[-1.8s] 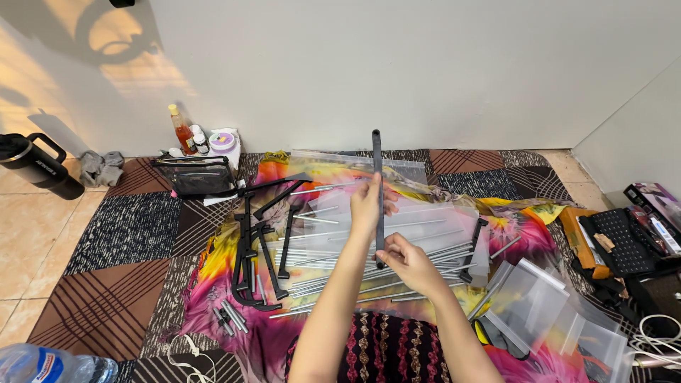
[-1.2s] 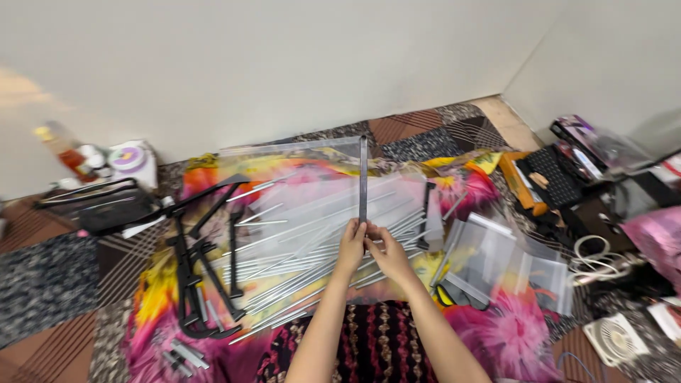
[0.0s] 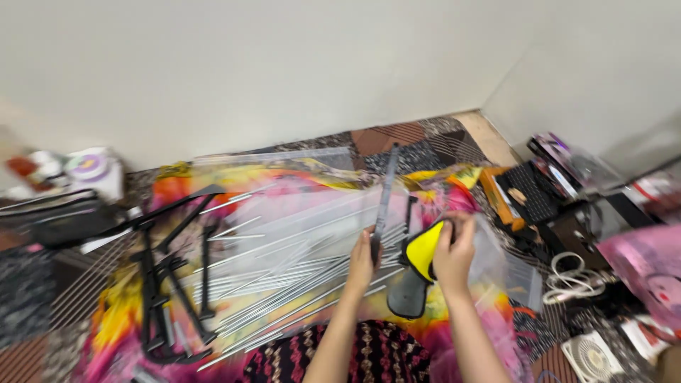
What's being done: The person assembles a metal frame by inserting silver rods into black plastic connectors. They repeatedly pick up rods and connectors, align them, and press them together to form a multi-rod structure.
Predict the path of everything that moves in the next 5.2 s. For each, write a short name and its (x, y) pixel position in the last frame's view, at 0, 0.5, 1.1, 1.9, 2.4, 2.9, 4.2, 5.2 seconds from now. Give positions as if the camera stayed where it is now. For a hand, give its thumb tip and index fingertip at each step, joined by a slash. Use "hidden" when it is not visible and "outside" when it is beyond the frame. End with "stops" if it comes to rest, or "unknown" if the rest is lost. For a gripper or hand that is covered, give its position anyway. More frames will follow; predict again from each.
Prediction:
black plastic connector bar: (384, 204) (333, 198) (344, 210) (336, 198) (296, 225) (275, 226) (239, 243) (278, 246)
yellow and gray cloth: (417, 266) (324, 275) (326, 226) (312, 250) (291, 293) (315, 279) (356, 292) (324, 278)
left hand: (365, 234)/(379, 228) (345, 243)/(335, 220) (354, 256)/(347, 246) (332, 249)/(341, 251) (277, 187)/(296, 188) (239, 195)/(276, 179) (187, 246)/(240, 229) (209, 232)/(262, 234)
right hand: (447, 227)/(450, 218) (333, 211)/(346, 186) (342, 144)/(336, 158) (347, 184)/(330, 184) (306, 241)/(307, 217) (343, 221)/(339, 232) (382, 232)/(373, 220) (357, 223)/(338, 221)

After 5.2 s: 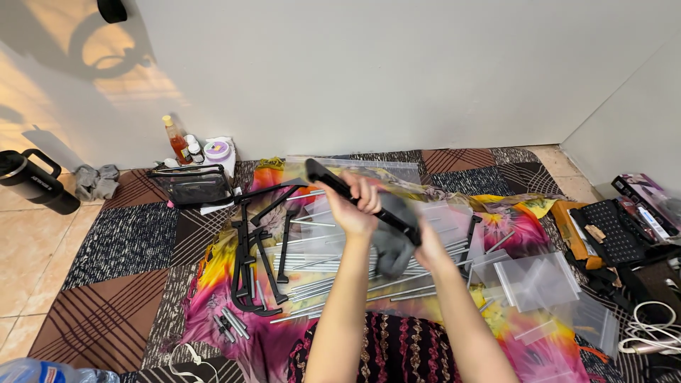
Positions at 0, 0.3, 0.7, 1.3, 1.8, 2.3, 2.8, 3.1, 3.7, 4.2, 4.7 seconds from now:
black plastic connector bar: (364, 202) (347, 191) (371, 210) (332, 229) (322, 250) (329, 275) stops
yellow and gray cloth: (394, 236) (386, 261) (396, 251) (433, 312) (437, 308) (437, 308) (439, 318) (442, 240) (417, 181) (490, 118) (591, 115)
long silver rod: hidden hidden hidden hidden (394, 287) (417, 232) (389, 166) (387, 144) (450, 129) (445, 180) (414, 197)
left hand: (319, 182)/(353, 192) (330, 183)/(360, 191) (358, 195)/(374, 207) (323, 222)/(335, 227) (324, 246)/(325, 246) (349, 262)/(339, 255) (361, 250)/(368, 252) (369, 241)/(378, 243) (391, 244)/(391, 242) (359, 273)/(360, 266) (343, 275)/(341, 289)
right hand: (417, 216)/(400, 214) (395, 224)/(391, 224) (403, 214)/(402, 206) (424, 280)/(430, 278) (395, 286)/(388, 279) (412, 244)/(405, 238) (428, 314)/(448, 292) (443, 236)/(457, 224) (431, 166)/(417, 188) (517, 101)/(500, 104) (622, 124)/(603, 105)

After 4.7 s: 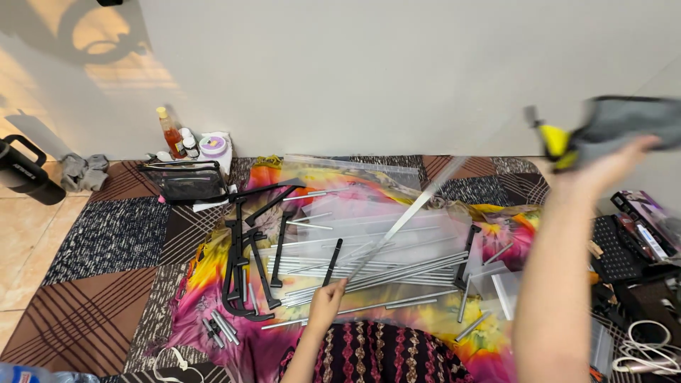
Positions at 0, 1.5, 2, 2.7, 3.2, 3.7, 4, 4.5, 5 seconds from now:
black plastic connector bar: (329, 276) (329, 276) (329, 277) (330, 279) (350, 231) (368, 223) (328, 218) (289, 209) (298, 209)
yellow and gray cloth: (612, 128) (407, 247) (438, 313) stops
long silver rod: (420, 202) (323, 131) (325, 143) (445, 166) (417, 201) (414, 204) (415, 204) (402, 197) (422, 193)
left hand: (345, 279)/(343, 293) (350, 188)/(362, 195) (345, 191)/(357, 203) (335, 283)/(320, 275) (349, 245)/(345, 241) (365, 228)/(364, 228) (329, 214)/(332, 206) (286, 187)/(297, 193) (301, 174)/(316, 185)
right hand: (644, 138)/(623, 116) (403, 256)/(404, 259) (426, 252)/(430, 248) (435, 212)/(426, 207) (422, 218)/(415, 217) (421, 218)/(414, 217) (421, 216)/(417, 213) (400, 203)/(398, 195) (417, 189)/(415, 177)

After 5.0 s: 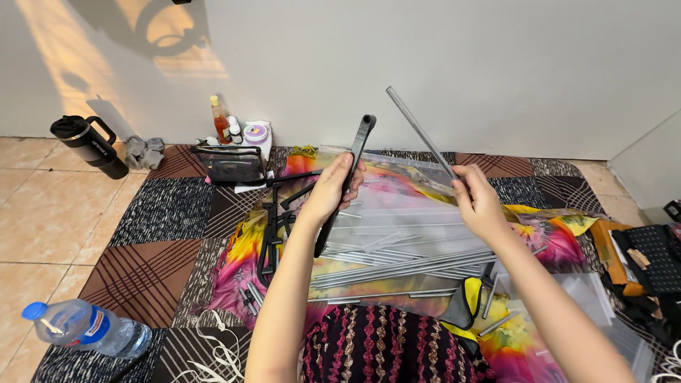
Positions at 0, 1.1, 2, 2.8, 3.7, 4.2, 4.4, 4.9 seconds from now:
black plastic connector bar: (344, 186) (334, 216) (338, 218) (342, 233) (352, 210) (360, 212) (360, 216) (352, 258)
long silver rod: (460, 185) (514, 199) (519, 213) (515, 199) (485, 241) (477, 249) (475, 253) (511, 223)
left hand: (348, 157)/(361, 169) (351, 168)/(358, 182) (359, 182)/(353, 184) (344, 166)/(359, 193) (364, 177)/(365, 191) (371, 184)/(371, 195) (373, 190)/(371, 203) (372, 186)/(371, 196)
right hand: (455, 181)/(454, 170) (443, 183)/(424, 167) (442, 197)/(420, 178) (434, 192)/(435, 177) (398, 209)/(414, 204) (399, 204)/(421, 223) (406, 206)/(424, 230) (394, 206)/(418, 202)

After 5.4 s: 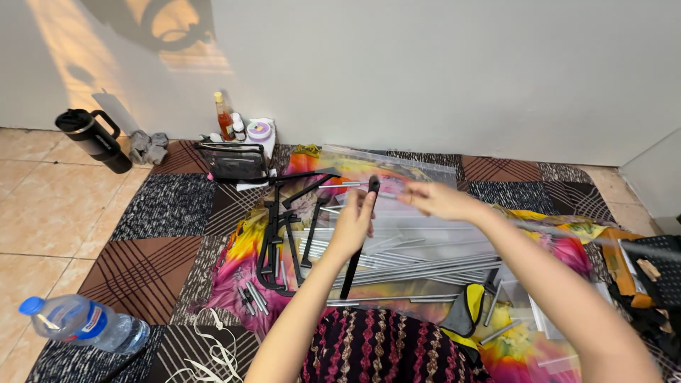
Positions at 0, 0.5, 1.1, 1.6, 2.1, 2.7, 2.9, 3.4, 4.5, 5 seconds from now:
black plastic connector bar: (359, 240) (363, 234) (340, 253) (332, 269) (342, 237) (368, 210) stops
long silver rod: (516, 223) (477, 203) (419, 216) (413, 232) (427, 212) (555, 71) (559, 69) (555, 134) (546, 162) (552, 146)
long silver rod: hidden hidden (426, 270) (422, 269) (477, 202) (556, 195) (559, 212) (550, 194) (546, 199) (550, 205)
left hand: (372, 201)/(371, 207) (362, 250)/(368, 263) (340, 261)/(349, 275) (332, 265)/(329, 264) (344, 227)/(346, 238) (375, 200)/(380, 209) (369, 195)/(381, 205) (361, 187)/(378, 210) (362, 184)/(373, 208) (362, 186)/(377, 203)
right hand: (402, 199)/(413, 208) (391, 213)/(396, 195) (397, 281)/(393, 271) (408, 273)/(396, 265) (451, 224)/(435, 212) (448, 212)/(450, 200) (432, 217)/(414, 204) (425, 197)/(422, 184) (429, 199)/(439, 194) (427, 198)/(450, 206)

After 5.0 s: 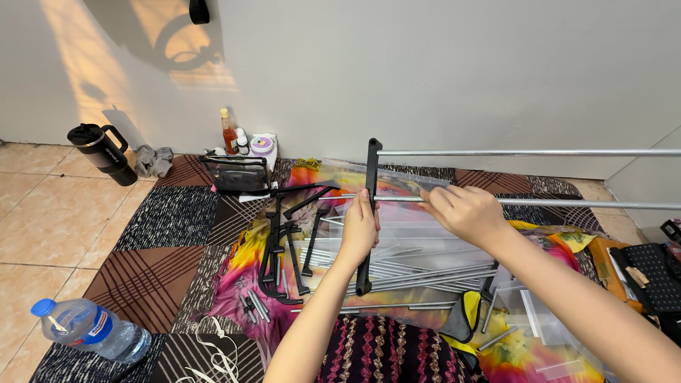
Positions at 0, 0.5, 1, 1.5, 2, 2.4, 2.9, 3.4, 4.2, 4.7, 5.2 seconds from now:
black plastic connector bar: (369, 216) (371, 218) (371, 224) (365, 231) (360, 229) (359, 229) (360, 220) (362, 227) (325, 214) (343, 228) (340, 227)
long silver rod: (529, 153) (530, 158) (531, 163) (526, 187) (513, 154) (521, 193) (512, 137) (504, 157) (492, 143) (523, 137) (499, 157)
long silver rod: (529, 202) (530, 204) (531, 223) (526, 236) (518, 194) (522, 237) (516, 178) (522, 196) (502, 187) (530, 175) (517, 191)
left hand: (363, 190)/(377, 207) (366, 192)/(379, 210) (366, 197)/(377, 214) (367, 206)/(371, 216) (354, 199)/(365, 216) (365, 206)/(365, 212) (355, 193)/(366, 206) (361, 205)/(370, 212) (320, 203)/(332, 207) (335, 201)/(348, 213) (334, 200)/(347, 211)
right hand: (422, 199)/(443, 205) (426, 199)/(441, 203) (414, 216)/(434, 211) (403, 223)/(419, 220) (407, 209)/(424, 197) (408, 223)/(419, 222) (403, 203)/(419, 186) (400, 214)/(416, 208) (574, 143)/(628, 119) (598, 139)/(547, 121) (577, 164)/(528, 150)

